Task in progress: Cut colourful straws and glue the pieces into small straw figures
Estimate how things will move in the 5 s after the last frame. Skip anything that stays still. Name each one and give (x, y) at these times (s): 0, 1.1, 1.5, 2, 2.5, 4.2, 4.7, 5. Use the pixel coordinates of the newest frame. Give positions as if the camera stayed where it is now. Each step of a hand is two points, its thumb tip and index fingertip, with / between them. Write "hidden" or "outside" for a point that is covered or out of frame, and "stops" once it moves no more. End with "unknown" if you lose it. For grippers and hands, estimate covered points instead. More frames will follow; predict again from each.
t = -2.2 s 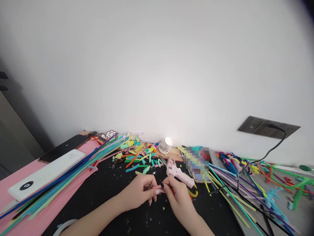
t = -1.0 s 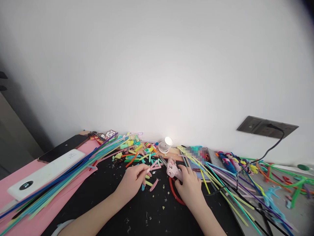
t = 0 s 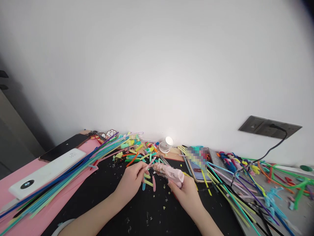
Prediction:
pale pink glue gun: (172, 174) (173, 172) (174, 172) (175, 171) (175, 171) (220, 162) (226, 170) (230, 176)
right hand: (170, 180)/(167, 178) (171, 177)/(170, 178) (171, 177)/(171, 180) (172, 177)/(173, 182) (172, 176)/(174, 182) (222, 172)/(227, 163) unknown

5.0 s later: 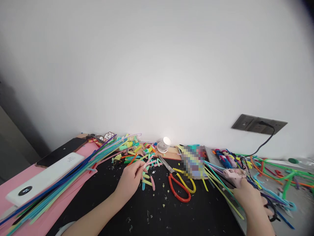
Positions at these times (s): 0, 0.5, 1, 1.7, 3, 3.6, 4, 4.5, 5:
pale pink glue gun: (224, 171) (233, 184) (233, 184) (233, 184) (233, 184) hidden hidden hidden hidden
folded pink fuzzy straw piece: (149, 162) (156, 171) (155, 178) (157, 178) (158, 179) (156, 181) stops
left hand: (144, 165)/(146, 172) (150, 172)/(153, 182) (154, 176)/(155, 188) (155, 176)/(154, 187) (154, 181)/(157, 180) (154, 181)/(155, 185) stops

